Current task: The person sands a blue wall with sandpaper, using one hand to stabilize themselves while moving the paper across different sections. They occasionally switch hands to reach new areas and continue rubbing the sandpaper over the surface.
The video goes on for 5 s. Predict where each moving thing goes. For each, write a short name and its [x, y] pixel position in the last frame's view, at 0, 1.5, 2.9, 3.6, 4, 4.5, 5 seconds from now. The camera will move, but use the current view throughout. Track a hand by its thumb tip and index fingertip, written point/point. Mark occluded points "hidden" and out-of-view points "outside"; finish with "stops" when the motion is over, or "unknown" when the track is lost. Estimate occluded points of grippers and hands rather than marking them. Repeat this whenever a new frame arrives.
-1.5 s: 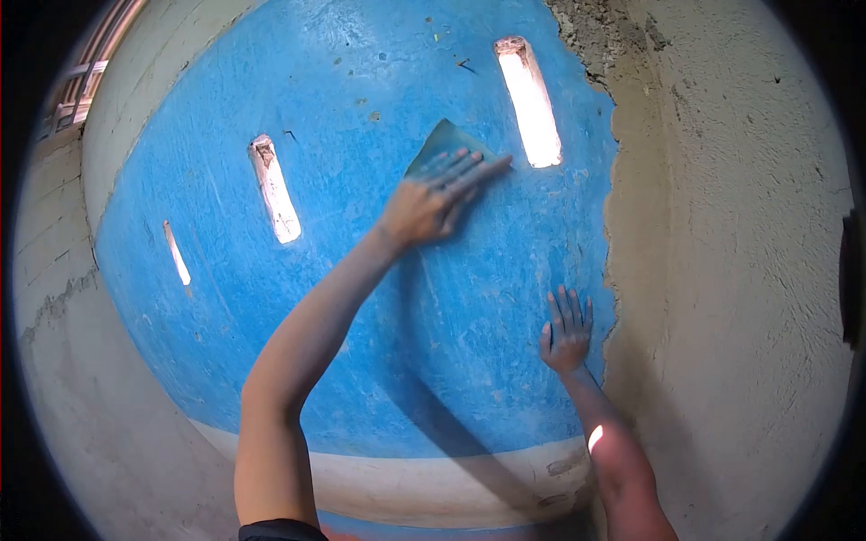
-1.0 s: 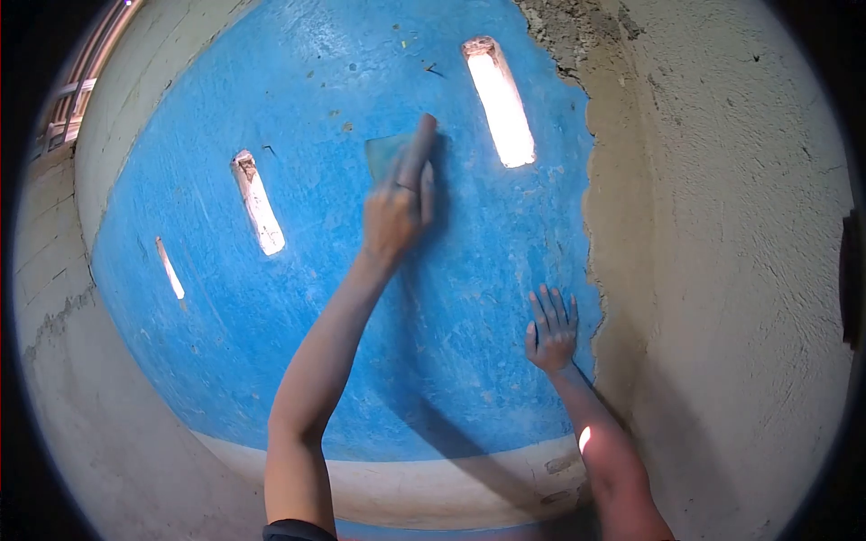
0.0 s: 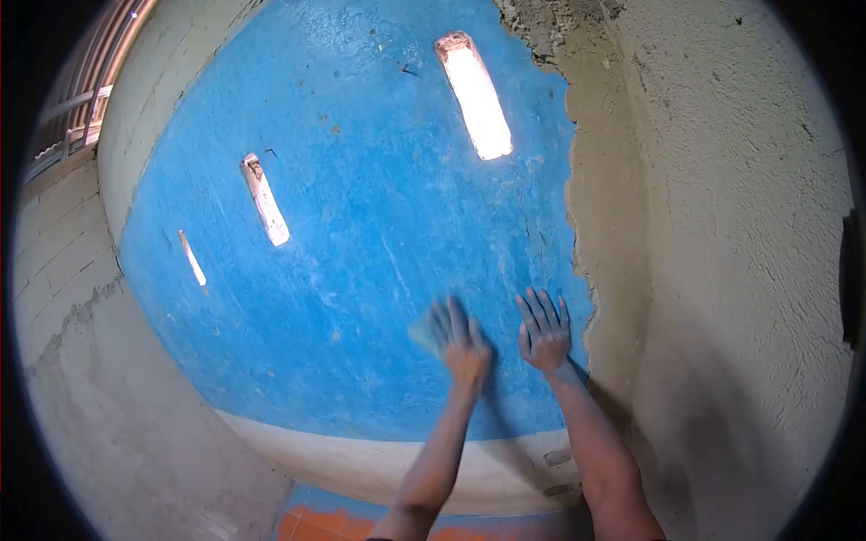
folded sandpaper sheet: [440, 329] [326, 346] [403, 376] [401, 371] [415, 398] [377, 314] [348, 251]
left hand: [468, 325]/[447, 303] [345, 340]/[335, 322] [416, 379]/[413, 360] [413, 373]/[407, 354] [431, 397]/[424, 383] [396, 322]/[388, 299] [365, 266]/[359, 241]
right hand: [525, 325]/[520, 298] [545, 388]/[571, 373] [527, 382]/[562, 367] [519, 377]/[558, 359] stops

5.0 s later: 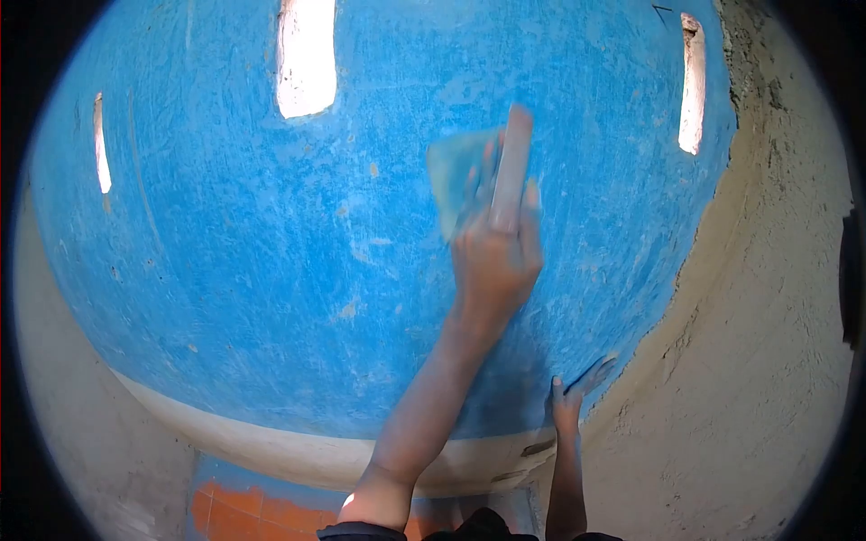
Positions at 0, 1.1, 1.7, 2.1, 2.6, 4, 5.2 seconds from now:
folded sandpaper sheet: [479, 173] [387, 8] outside outside outside outside hidden
left hand: [515, 211]/[512, 163] [471, 33]/outside [434, 4]/outside [445, 6]/outside outside outside unknown
right hand: [551, 378]/[586, 363] [541, 380]/[581, 366] [538, 381]/[585, 364] [540, 379]/[576, 364] [542, 378]/[561, 369] [540, 371]/[550, 357] [560, 372]/[580, 354]

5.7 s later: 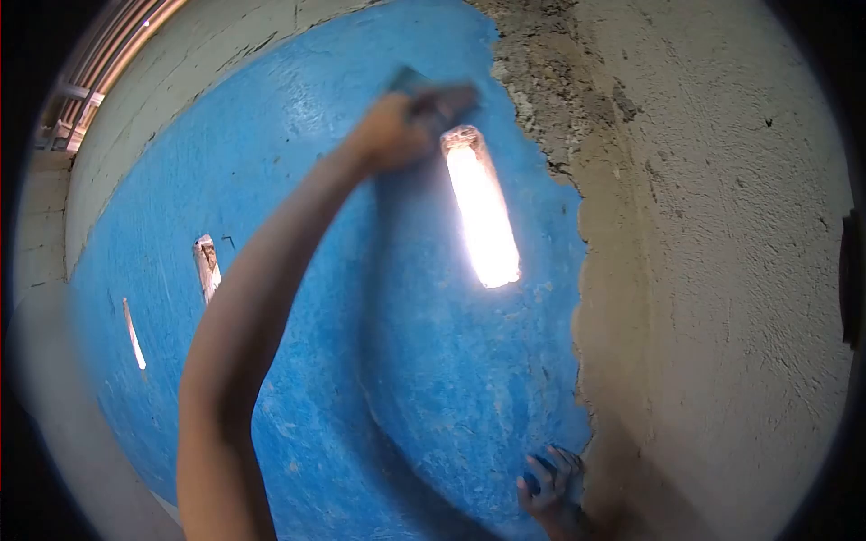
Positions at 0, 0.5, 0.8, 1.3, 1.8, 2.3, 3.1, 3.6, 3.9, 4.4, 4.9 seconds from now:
folded sandpaper sheet: [426, 99] [461, 83] [470, 94] [486, 117] [459, 94] [438, 80] [425, 77] [423, 78] [418, 76] [447, 93] [479, 120]
left hand: [449, 111]/[466, 89] [480, 101]/[492, 89] [473, 118]/[498, 102] [478, 138]/[510, 127] [472, 122]/[497, 100] [454, 118]/[482, 98] [454, 107]/[481, 87] [444, 98]/[463, 78] [456, 107]/[473, 95] [450, 114]/[468, 106] [472, 145]/[495, 133]
right hand: [520, 479]/[534, 457] [527, 467]/[529, 445] stops

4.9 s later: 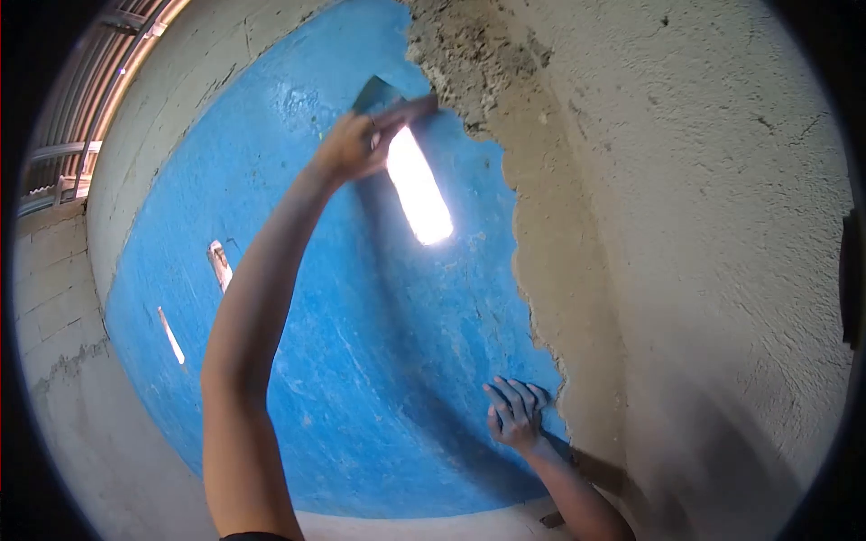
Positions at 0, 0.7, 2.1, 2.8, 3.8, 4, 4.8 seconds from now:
folded sandpaper sheet: [391, 105] [346, 88] [428, 148] [469, 341] [334, 441] [365, 442] [364, 467]
left hand: [390, 128]/[409, 112] [360, 111]/[382, 78] [430, 178]/[459, 145] [450, 355]/[494, 335] [358, 441]/[340, 426] [396, 454]/[385, 433] [393, 465]/[372, 450]
right hand: [494, 406]/[488, 386] [497, 407]/[489, 387] [497, 405]/[491, 385] [499, 409]/[499, 386] [488, 448]/[525, 429] [484, 451]/[521, 436] [472, 462]/[521, 456]

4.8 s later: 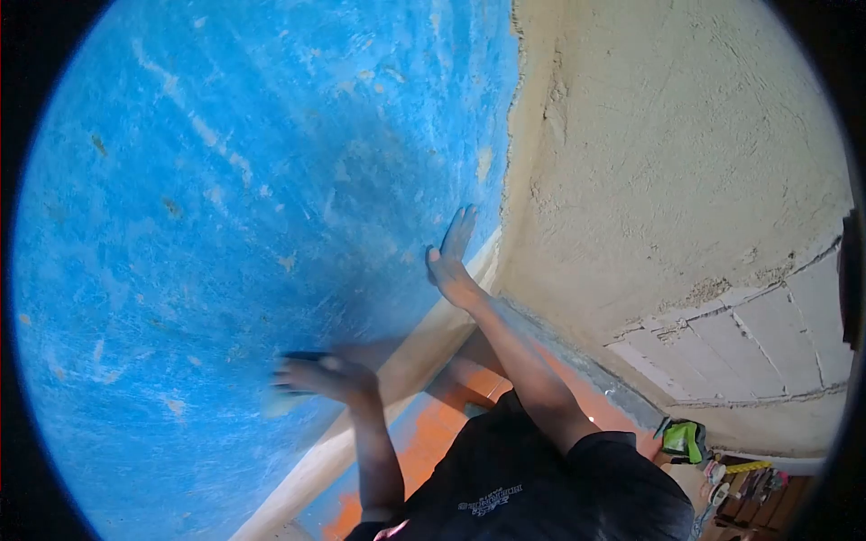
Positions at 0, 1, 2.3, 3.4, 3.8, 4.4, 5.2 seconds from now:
folded sandpaper sheet: [295, 383] [328, 394] [260, 435] [268, 497] [181, 524] [215, 534] outside
left hand: [321, 341]/[278, 348] [339, 370]/[307, 395] [271, 416]/[245, 433] [260, 495]/[256, 495] [181, 521]/[168, 517] [210, 530]/[205, 529] outside
right hand: [424, 249]/[466, 210] [419, 269]/[454, 217] [433, 260]/[461, 211] [405, 298]/[412, 252] [346, 399]/[333, 384] [281, 470]/[272, 463] [230, 510]/[222, 493]

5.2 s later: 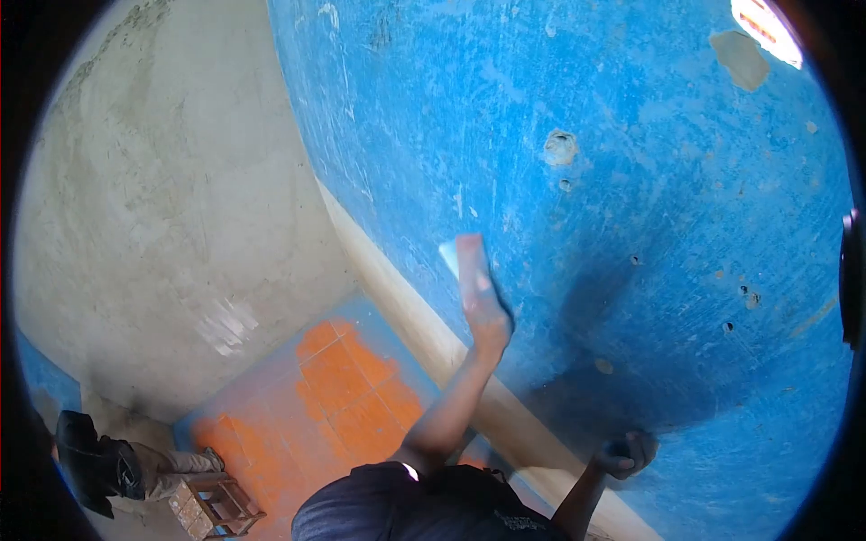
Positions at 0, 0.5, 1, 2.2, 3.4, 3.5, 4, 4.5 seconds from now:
folded sandpaper sheet: [464, 260] [494, 253] [488, 236] [565, 245] [495, 257] [506, 302] [604, 382] [656, 356]
left hand: [477, 280]/[471, 249] [520, 285]/[512, 241] [523, 267]/[511, 222] [574, 267]/[582, 211] [517, 292]/[508, 250] [527, 333]/[528, 301] [610, 410]/[634, 390] [679, 389]/[701, 353]
right hand: [629, 464]/[629, 438] [631, 458]/[635, 433] [631, 458]/[634, 433] [636, 453]/[635, 430] [636, 451]/[634, 430] [635, 451]/[633, 430] [750, 479]/[771, 447] unknown

